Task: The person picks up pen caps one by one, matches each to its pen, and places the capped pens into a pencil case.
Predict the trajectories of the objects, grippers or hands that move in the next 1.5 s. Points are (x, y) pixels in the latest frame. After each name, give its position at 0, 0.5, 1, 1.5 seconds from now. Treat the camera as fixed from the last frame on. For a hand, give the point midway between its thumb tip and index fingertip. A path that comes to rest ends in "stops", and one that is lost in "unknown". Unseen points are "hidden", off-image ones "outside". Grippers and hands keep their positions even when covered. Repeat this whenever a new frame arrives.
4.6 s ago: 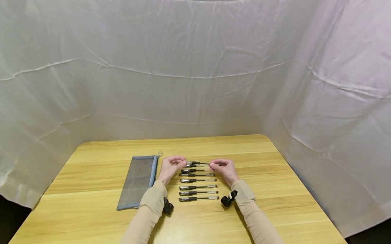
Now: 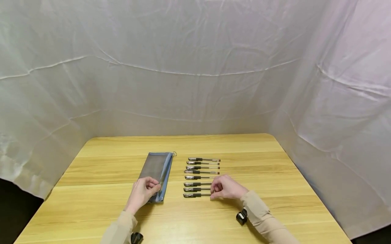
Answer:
clear gel pen with black grip: (203, 195) (203, 195) (202, 190) (204, 176)
right hand: (212, 196) (212, 197) (212, 193) (208, 184)

